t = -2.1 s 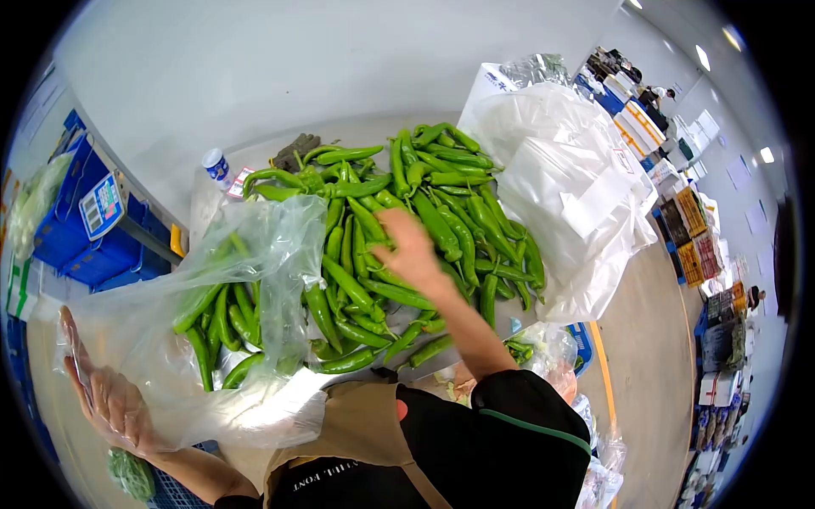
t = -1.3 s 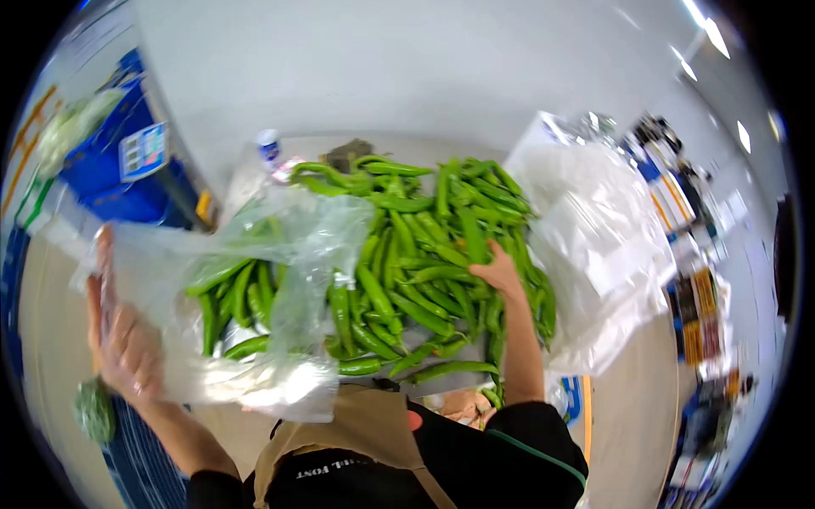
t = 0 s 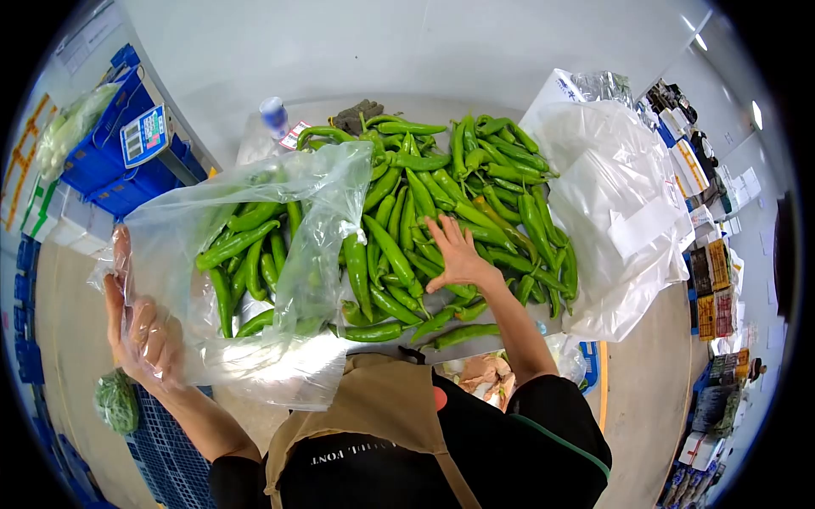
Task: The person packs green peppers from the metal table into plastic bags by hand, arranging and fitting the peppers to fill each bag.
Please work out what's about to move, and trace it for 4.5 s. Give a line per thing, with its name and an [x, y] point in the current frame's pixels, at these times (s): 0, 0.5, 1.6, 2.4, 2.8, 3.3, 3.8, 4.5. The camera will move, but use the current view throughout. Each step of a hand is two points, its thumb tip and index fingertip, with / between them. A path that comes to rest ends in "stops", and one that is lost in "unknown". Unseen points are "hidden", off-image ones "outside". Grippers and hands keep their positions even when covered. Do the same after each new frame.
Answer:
clear plastic bag: [248, 267] [247, 271] [217, 271] [263, 246] [252, 258] [252, 262] [259, 254] [231, 256]
handful of green peppers: [439, 258] [433, 242] [213, 242] hidden hidden hidden hidden hidden
handful of green peppers: hidden hidden hidden [461, 228] [461, 228] [459, 233] [460, 235] [417, 204]
left hand: [103, 284]/[123, 265] [111, 291]/[129, 241] [101, 311]/[113, 262] [115, 281]/[133, 236] [116, 302]/[129, 255] [123, 296]/[139, 251] [138, 272]/[160, 230] [124, 262]/[144, 217]
right hand: [429, 281]/[429, 218] [422, 250]/[424, 210] [219, 212]/[217, 217] [470, 256]/[480, 213] [475, 259]/[481, 209] [470, 263]/[474, 213] [459, 255]/[469, 210] [432, 232]/[404, 173]

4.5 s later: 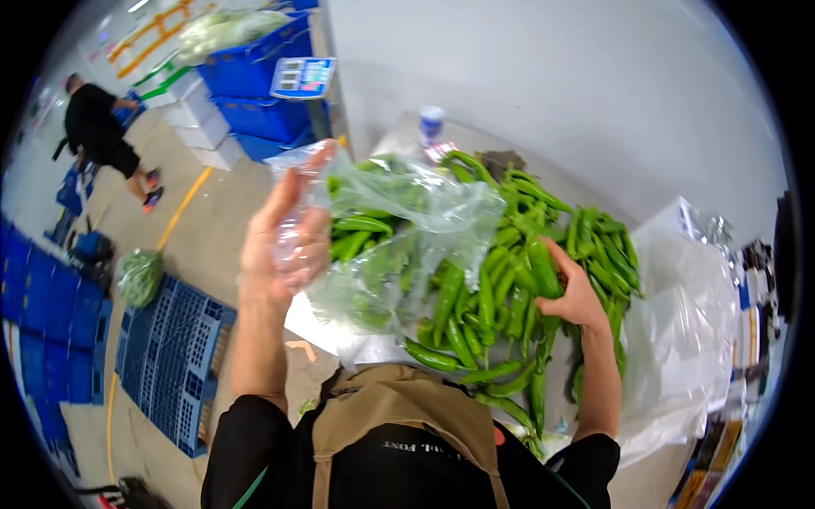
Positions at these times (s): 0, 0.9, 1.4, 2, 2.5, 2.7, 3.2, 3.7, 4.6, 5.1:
clear plastic bag: [388, 232] [364, 236] [348, 242] [308, 242] [332, 231] [351, 230] [356, 235] [343, 239] [288, 236] [295, 217]
handful of green peppers: hidden [467, 341] [466, 327] [356, 270] [329, 263] [329, 263] [329, 263] [329, 263] hidden hidden
handful of green peppers: hidden [526, 290] [526, 290] [526, 290] [526, 290] [526, 290] [528, 275] [544, 297] [365, 192] [349, 247]
left hand: [280, 175]/[321, 150] [189, 209]/[232, 175] [216, 260]/[218, 215] [194, 226]/[211, 217] [157, 207]/[162, 197] [174, 196]/[178, 191] [198, 199]/[213, 190] [191, 211]/[207, 188] [194, 186]/[212, 154] [203, 166]/[222, 144]
right hand: [540, 298]/[540, 239] [464, 342]/[493, 298] [467, 340]/[478, 302] [400, 303]/[356, 271] [411, 286]/[408, 271] [505, 302]/[545, 290] [502, 284]/[545, 279] [534, 309]/[541, 293] [367, 200]/[382, 182] [327, 217]/[309, 205]

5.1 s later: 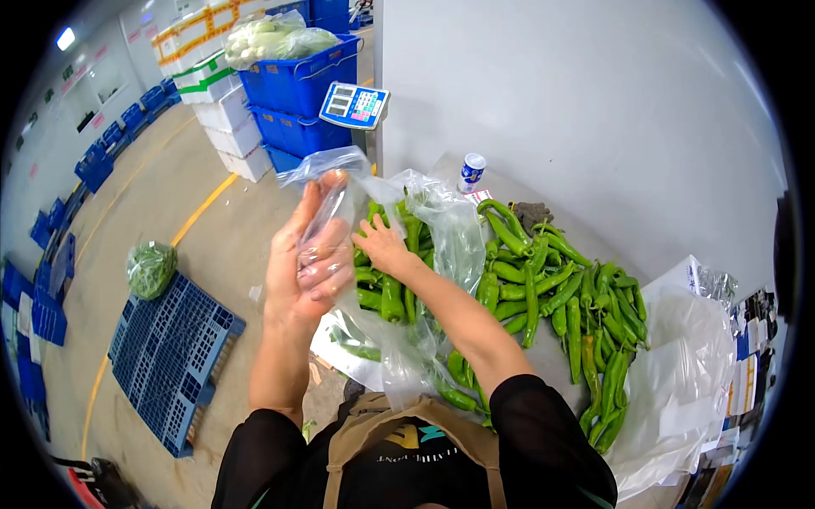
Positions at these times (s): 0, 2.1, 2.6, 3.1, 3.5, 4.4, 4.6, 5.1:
clear plastic bag: [397, 261] hidden hidden [520, 342] [551, 350] [451, 304] [532, 342] [473, 389]
handful of long green peppers: hidden hidden hidden hidden [530, 347] [500, 346] [524, 350] [591, 306]

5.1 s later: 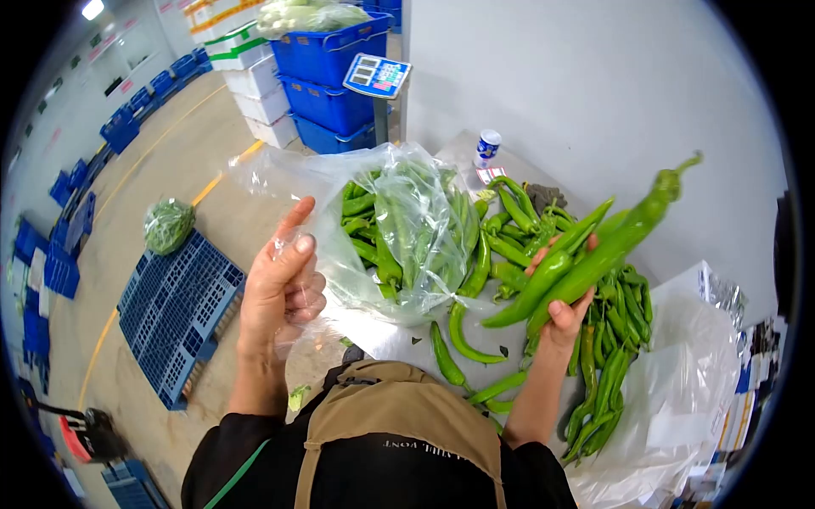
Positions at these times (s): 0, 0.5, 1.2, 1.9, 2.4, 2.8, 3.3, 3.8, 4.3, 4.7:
clear plastic bag: [382, 232] [358, 224] [399, 239] [351, 166] [334, 171] [341, 214] [350, 208] [343, 213] stops
handful of long green peppers: [579, 261] [383, 184] hidden hidden hidden hidden hidden hidden hidden hidden
left hand: [305, 237]/[312, 206] [202, 260]/[242, 213] [188, 245]/[181, 225] [162, 78]/[157, 73] [201, 90]/[202, 84] [248, 157]/[252, 153] [262, 150]/[267, 147] [278, 174]/[267, 160] [419, 418]/[430, 415] [370, 417]/[373, 413]
right hand: [557, 301]/[586, 233] [353, 255]/[350, 206] [532, 169]/[513, 153] [464, 26]/[473, 32] [396, 51]/[392, 53] [392, 121]/[389, 126] [422, 121]/[419, 125] [511, 219]/[513, 218] [459, 494]/[458, 491] [399, 466]/[403, 469]

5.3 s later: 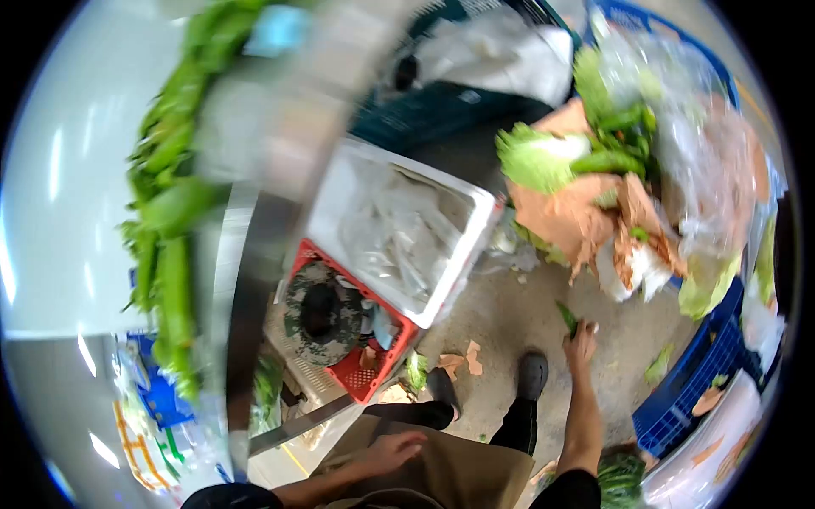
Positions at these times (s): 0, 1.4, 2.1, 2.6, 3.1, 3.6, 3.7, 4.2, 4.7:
clear plastic bag: [265, 394] [265, 394] [265, 394] [265, 394] [265, 394] [189, 427] [170, 438] [173, 428] [182, 423]
bunch of green peppers: hidden [105, 268] [112, 313] [125, 374] [148, 438] [178, 451] [181, 451] [176, 446] [210, 422]
pair of curved green peppers: hidden [155, 348] [117, 346] [126, 363] [160, 439] [191, 458] [195, 459] [192, 454] hidden
left hand: [419, 448]/[423, 438] [160, 395]/[145, 370] [102, 374]/[113, 360] [99, 406]/[104, 396] [202, 457]/[192, 447] [195, 460]/[195, 457] [195, 465]/[186, 456] [164, 440]/[167, 438] [161, 447]/[164, 445]
right hand: [573, 335]/[582, 320] [82, 315]/[87, 296] [83, 336]/[98, 301] [125, 359]/[141, 358] [127, 424]/[146, 436] [161, 435]/[179, 451] [166, 436]/[184, 452] [163, 429]/[180, 444] [199, 422]/[217, 410]

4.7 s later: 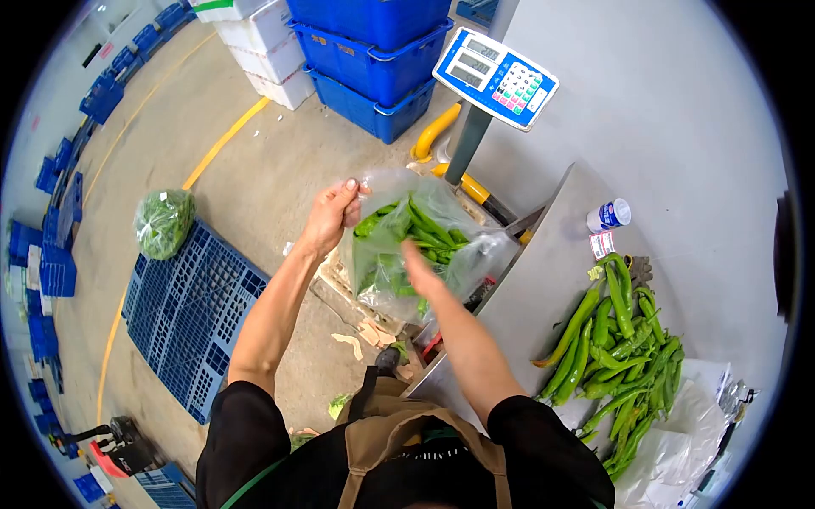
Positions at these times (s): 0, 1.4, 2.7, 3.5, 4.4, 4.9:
clear plastic bag: [418, 242] [423, 244] [423, 244] [423, 244] [409, 234] [402, 247]
yellow-tipped green pepper: [572, 327] [577, 323] [537, 419] stops
bunch of large green peppers: hidden [628, 354] [602, 394] [594, 416] [477, 325] [400, 233]
pair of long green peppers: [569, 363] [569, 363] [573, 360] [566, 362] [455, 304] [394, 243]
left hand: [353, 182]/[364, 195] [566, 356]/[566, 340] [583, 378]/[590, 340] [586, 374]/[592, 353] [438, 258]/[434, 236] [330, 275]/[329, 276]
right hand: [404, 238]/[410, 242] [626, 374]/[640, 366] [612, 389]/[612, 385] [604, 421]/[602, 393] [499, 328]/[458, 295] [413, 239]/[410, 249]

